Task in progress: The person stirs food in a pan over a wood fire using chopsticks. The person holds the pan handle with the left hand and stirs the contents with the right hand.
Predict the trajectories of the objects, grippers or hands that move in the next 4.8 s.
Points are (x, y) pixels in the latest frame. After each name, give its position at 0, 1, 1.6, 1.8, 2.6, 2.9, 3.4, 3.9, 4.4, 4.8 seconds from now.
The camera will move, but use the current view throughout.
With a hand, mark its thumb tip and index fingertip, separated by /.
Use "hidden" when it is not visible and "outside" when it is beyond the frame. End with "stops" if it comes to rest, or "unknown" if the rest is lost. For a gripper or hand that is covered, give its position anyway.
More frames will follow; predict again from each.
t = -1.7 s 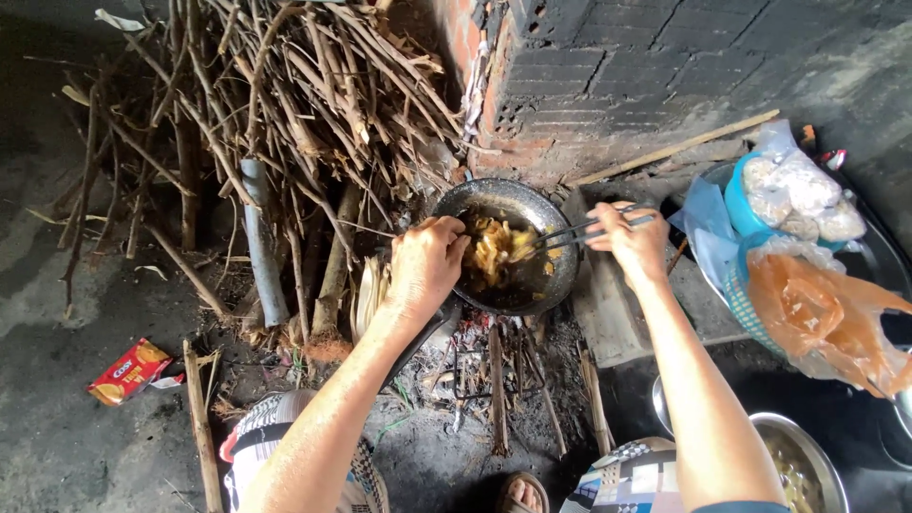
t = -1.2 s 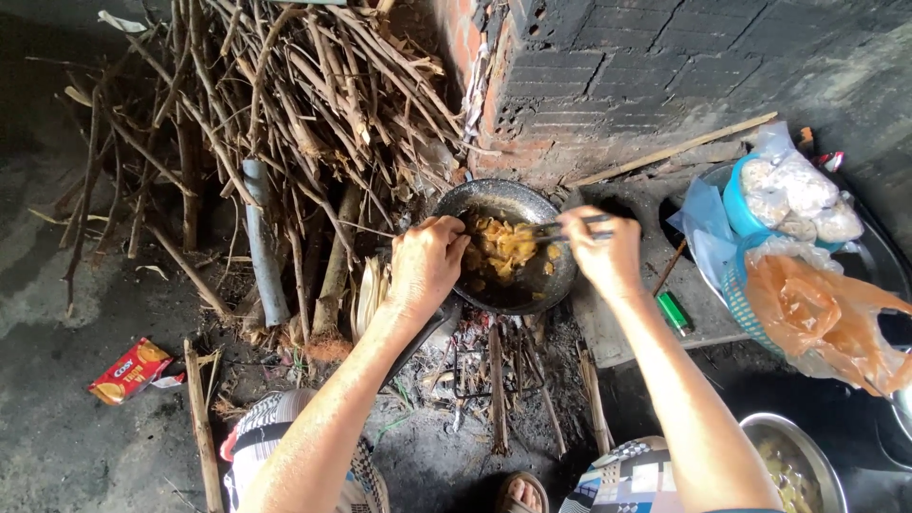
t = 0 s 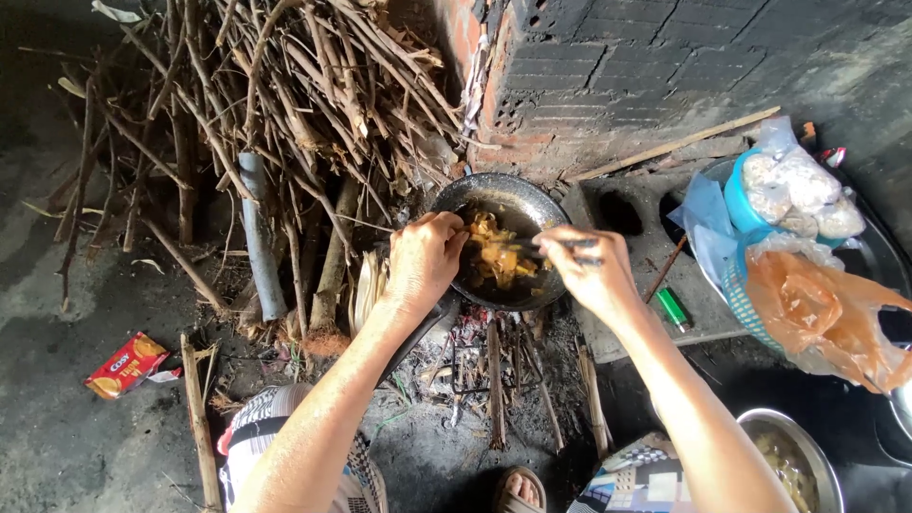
pair of dark chopsticks: (544, 249) (570, 242) (573, 233) (548, 241) (548, 221) (558, 239) (570, 232) (535, 261) (561, 251) (591, 237)
right hand: (542, 246)/(532, 250) (585, 220)/(576, 225) (578, 220)/(571, 222) (553, 231)/(544, 232) (550, 218)/(546, 221) (546, 237)/(534, 238) (579, 224)/(570, 224) (539, 262)/(529, 263) (555, 252)/(547, 258) (591, 220)/(586, 224)

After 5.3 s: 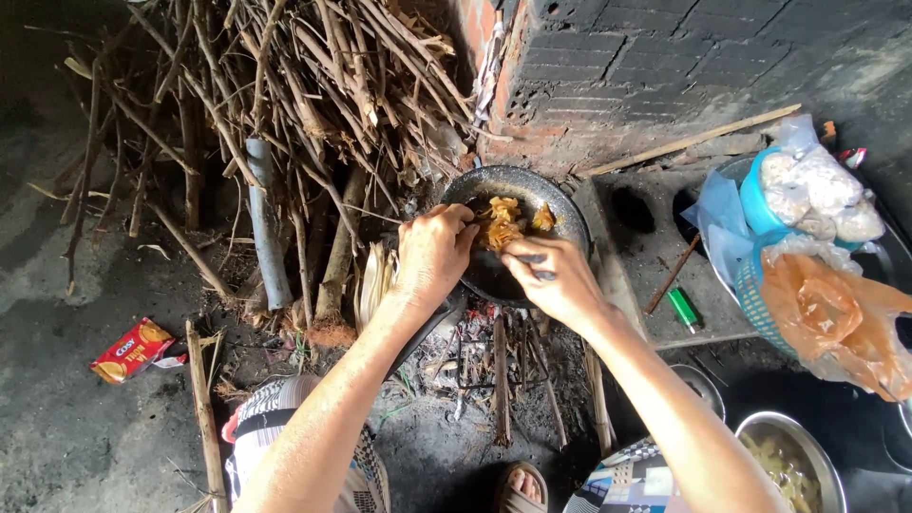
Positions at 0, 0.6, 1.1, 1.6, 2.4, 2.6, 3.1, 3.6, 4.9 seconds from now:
pair of dark chopsticks: (513, 256) (557, 231) (560, 211) (551, 243) (525, 256) (545, 225) (542, 261) (558, 239) (532, 251)
right hand: (512, 256)/(501, 256) (553, 222)/(549, 233) (564, 204)/(557, 204) (545, 236)/(538, 240) (524, 252)/(514, 254) (556, 230)/(548, 229) (539, 261)/(533, 262) (568, 237)/(560, 238) (538, 255)/(526, 255)

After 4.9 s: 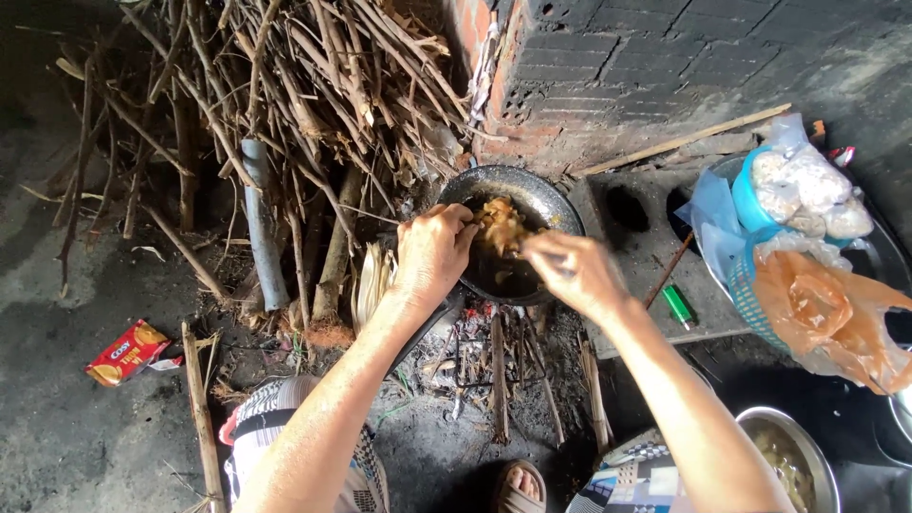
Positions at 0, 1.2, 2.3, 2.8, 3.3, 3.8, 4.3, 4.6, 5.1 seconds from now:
pair of dark chopsticks: (530, 249) (534, 214) (542, 277) (570, 229) (581, 235) (579, 238) (565, 234) (532, 234) (554, 238)
golden-brown food pieces: (502, 229) (510, 240) (515, 250) (529, 237) (511, 250) (509, 244) (508, 234) (500, 234) (507, 243)
right hand: (536, 253)/(525, 253) (532, 210)/(528, 213) (541, 274)/(532, 273) (576, 223)/(573, 224) (592, 217)/(584, 226) (592, 215)/(585, 222) (564, 221)/(557, 226) (543, 223)/(539, 223) (549, 229)/(556, 230)

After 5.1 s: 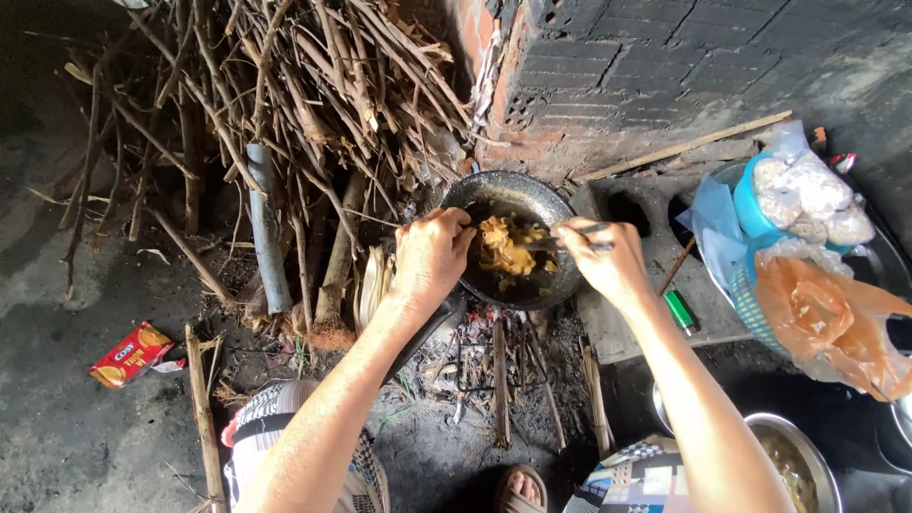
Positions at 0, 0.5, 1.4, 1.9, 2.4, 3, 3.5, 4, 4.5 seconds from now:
pair of dark chopsticks: (556, 242) (551, 225) (554, 252) (566, 255) (625, 242) (594, 256) (564, 287) (581, 252) (587, 256)
golden-brown food pieces: (509, 247) (515, 246) (510, 242) (514, 246) (510, 244) (514, 239) (511, 236) (518, 230) (517, 242)
left hand: (471, 231)/(468, 224) (472, 231)/(468, 223) (451, 280)/(442, 268) (473, 260)/(467, 247) (462, 243)/(458, 232) (445, 238)/(443, 233) (462, 240)/(460, 231) (465, 237)/(464, 229) (470, 236)/(469, 228)
right hand: (551, 233)/(557, 234) (553, 217)/(547, 220) (557, 239)/(551, 239) (570, 235)/(567, 236) (651, 223)/(633, 224) (602, 241)/(593, 247) (569, 278)/(561, 281) (581, 248)/(575, 246) (582, 244)/(571, 246)

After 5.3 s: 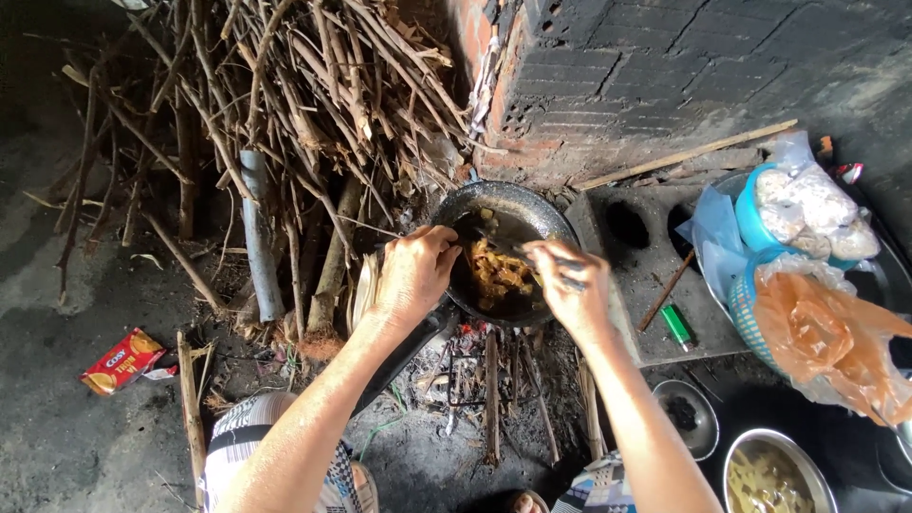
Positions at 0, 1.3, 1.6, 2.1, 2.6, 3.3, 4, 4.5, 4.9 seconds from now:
pair of dark chopsticks: (527, 256) (543, 274) (542, 267) (542, 278) (594, 257) (597, 270) (575, 255) (568, 240) (557, 263)
golden-brown food pieces: (499, 271) (507, 256) (508, 252) (499, 261) (505, 256) (505, 256) (505, 252) (502, 262) (500, 271)
right hand: (538, 250)/(525, 252) (547, 256)/(537, 262) (556, 257)/(546, 262) (548, 272)/(536, 273) (611, 245)/(598, 248) (613, 250)/(599, 255) (588, 238)/(576, 240) (571, 228)/(562, 232) (553, 248)/(540, 253)

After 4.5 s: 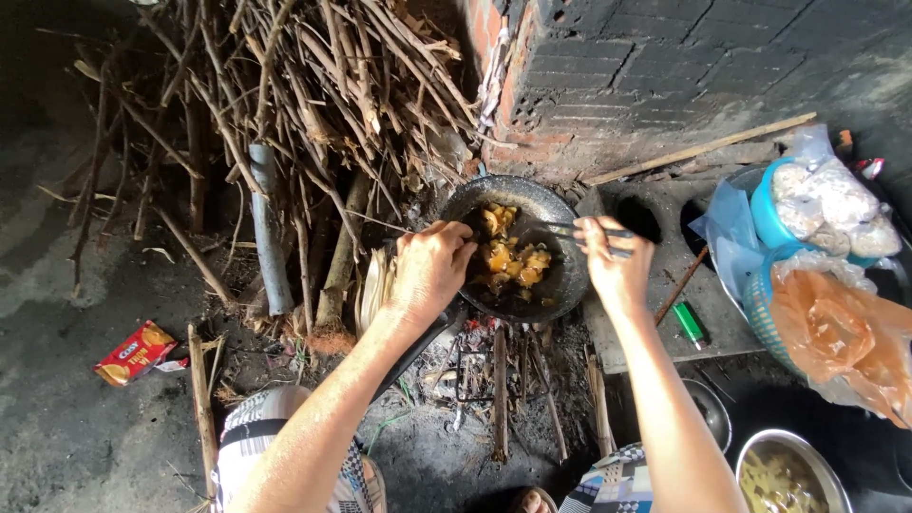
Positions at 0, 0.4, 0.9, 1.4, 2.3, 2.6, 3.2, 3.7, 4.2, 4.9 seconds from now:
pair of dark chopsticks: (579, 235) (568, 258) (590, 252) (556, 275) (544, 256) (587, 245) (591, 256) (551, 273) (598, 260) (608, 274)
right hand: (582, 223)/(573, 227) (564, 243)/(551, 248) (605, 234)/(593, 237) (562, 265)/(551, 268) (552, 249)/(545, 251) (594, 233)/(585, 235) (600, 237)/(588, 243) (554, 254)/(543, 258) (616, 239)/(606, 246) (627, 246)/(612, 256)

